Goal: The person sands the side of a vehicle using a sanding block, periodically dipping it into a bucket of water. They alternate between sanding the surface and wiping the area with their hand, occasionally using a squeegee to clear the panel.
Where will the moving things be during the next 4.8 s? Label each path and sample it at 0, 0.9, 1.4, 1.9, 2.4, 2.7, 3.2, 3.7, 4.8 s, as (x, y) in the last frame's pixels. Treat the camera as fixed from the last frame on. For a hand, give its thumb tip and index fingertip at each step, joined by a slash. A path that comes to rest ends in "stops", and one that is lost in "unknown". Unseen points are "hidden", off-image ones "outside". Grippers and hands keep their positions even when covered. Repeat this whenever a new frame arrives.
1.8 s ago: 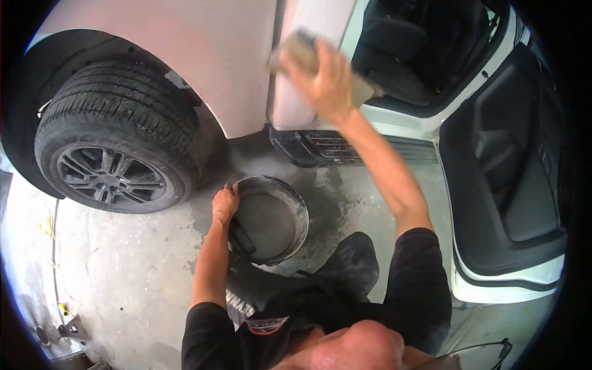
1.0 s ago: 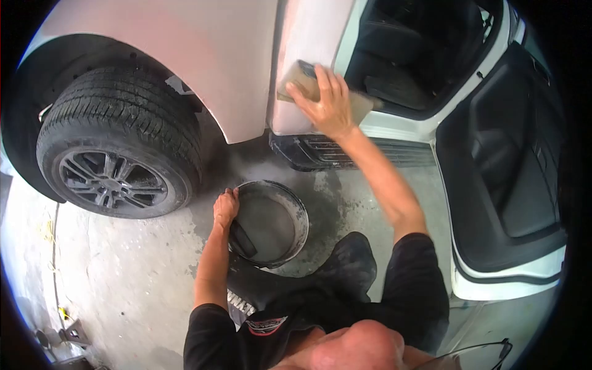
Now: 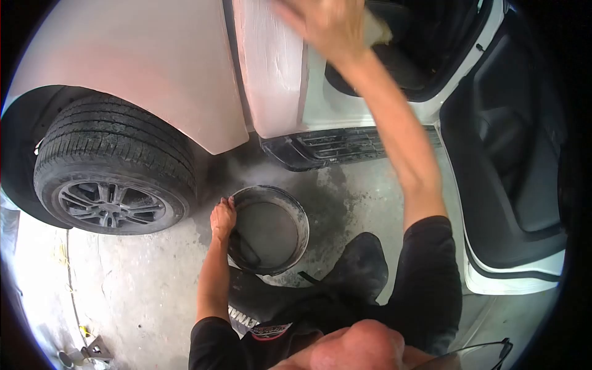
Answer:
long sanding block wrapped in tan sandpaper: (347, 17) (360, 9) (353, 8) (316, 25) (297, 77) (299, 12) (293, 28) (287, 93) (358, 7)
right hand: (279, 8)/outside outside outside (278, 27)/outside (271, 78)/(252, 64) (241, 3)/outside (255, 28)/(231, 8) (262, 82)/(239, 73) outside

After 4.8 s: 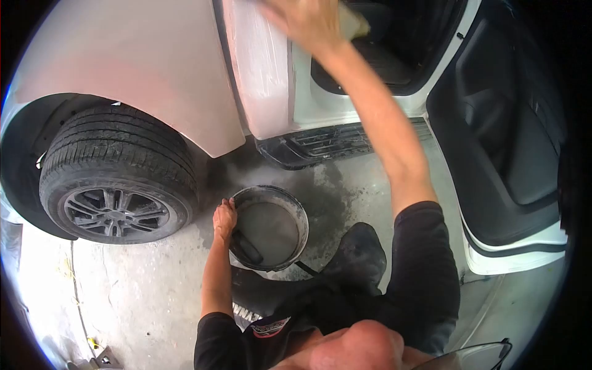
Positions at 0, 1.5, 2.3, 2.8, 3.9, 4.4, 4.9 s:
long sanding block wrapped in tan sandpaper: (328, 14) (301, 221) (295, 223) stops
left hand: (231, 198)/(227, 205) (258, 223)/(260, 219) (283, 129)/(301, 95) (295, 18)/outside (282, 143)/(280, 107) (292, 103)/(288, 70) (271, 214)/(269, 202)
right hand: (261, 4)/outside (303, 200)/(299, 195) (295, 206)/(297, 194) stops

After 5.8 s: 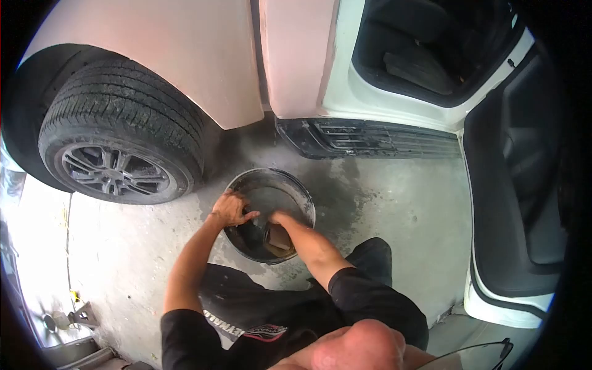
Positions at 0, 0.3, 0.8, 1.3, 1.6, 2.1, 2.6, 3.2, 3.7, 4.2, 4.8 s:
long sanding block wrapped in tan sandpaper: (278, 235) (276, 219) (335, 79) (348, 24) (340, 65) (347, 15) (341, 68) (337, 26) (343, 54) (337, 65) (338, 32)
right hand: (263, 213)/(269, 208) (265, 192)/(280, 178) (308, 75)/(323, 46) (314, 25)/outside (307, 63)/(321, 29) (315, 18)/outside (313, 74)/(319, 44) (303, 28)/outside (316, 62)/(318, 32) (307, 67)/(308, 36) (302, 32)/outside

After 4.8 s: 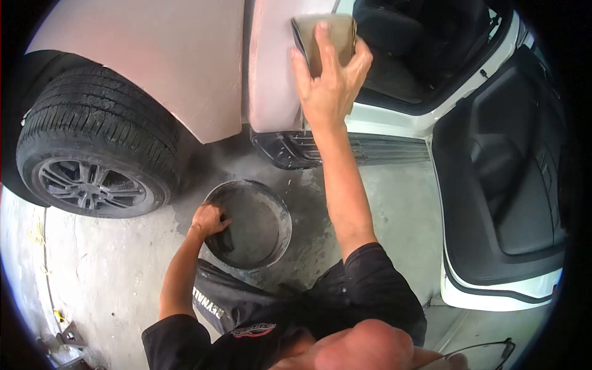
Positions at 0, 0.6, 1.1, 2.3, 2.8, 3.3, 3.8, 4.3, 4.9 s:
long sanding block wrapped in tan sandpaper: (327, 60) (308, 92) (313, 52) (330, 86) (359, 28) outside outside (306, 41) (321, 55)
right hand: (292, 56)/(315, 26) (281, 84)/(277, 57) (270, 39)/(262, 12) (295, 83)/(304, 54) (318, 16)/outside outside outside (262, 30)/outside (280, 53)/(276, 19)

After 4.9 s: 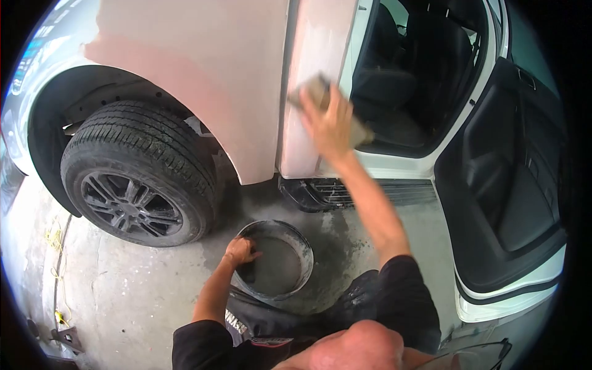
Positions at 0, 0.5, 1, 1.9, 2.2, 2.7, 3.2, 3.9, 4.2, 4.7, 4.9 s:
long sanding block wrapped in tan sandpaper: (329, 115) (349, 74) (317, 217) (295, 260) stops
left hand: (260, 255)/(252, 249) (261, 254)/(252, 249) (258, 255)/(250, 249) (306, 132)/(300, 127) (340, 88)/(359, 50) (307, 175)/(329, 147) (353, 63)/(347, 17) (321, 162)/(308, 128) (351, 53)/(334, 13) (350, 74)/(346, 31) (334, 116)/(328, 78)
right hand: (303, 115)/(301, 92) (321, 71)/(314, 51) (303, 216)/(316, 195) (296, 243)/(305, 233) stops

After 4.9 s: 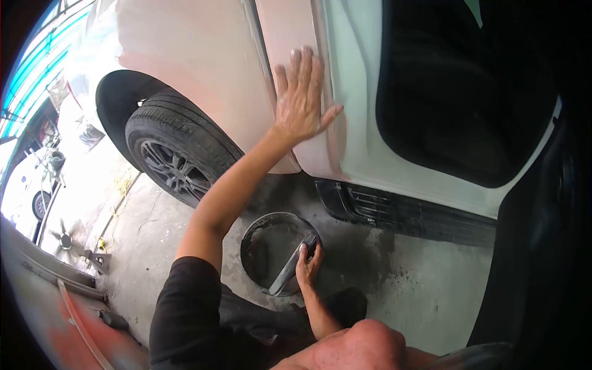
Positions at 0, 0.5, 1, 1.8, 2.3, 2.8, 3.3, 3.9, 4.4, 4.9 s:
long sanding block wrapped in tan sandpaper: (293, 264) (285, 264) (285, 277) (277, 251) (285, 262) (283, 247) (305, 96) outside outside outside
left hand: (340, 107)/(315, 58) (275, 239)/(277, 214) (270, 221)/(269, 212) (268, 219)/(269, 219) stops
right hand: (301, 246)/(316, 239) (283, 238)/(296, 241) (277, 255)/(286, 258) (279, 231)/(298, 238) (299, 250)/(299, 253) (288, 231)/(304, 232) (295, 104)/(277, 76) outside outside outside

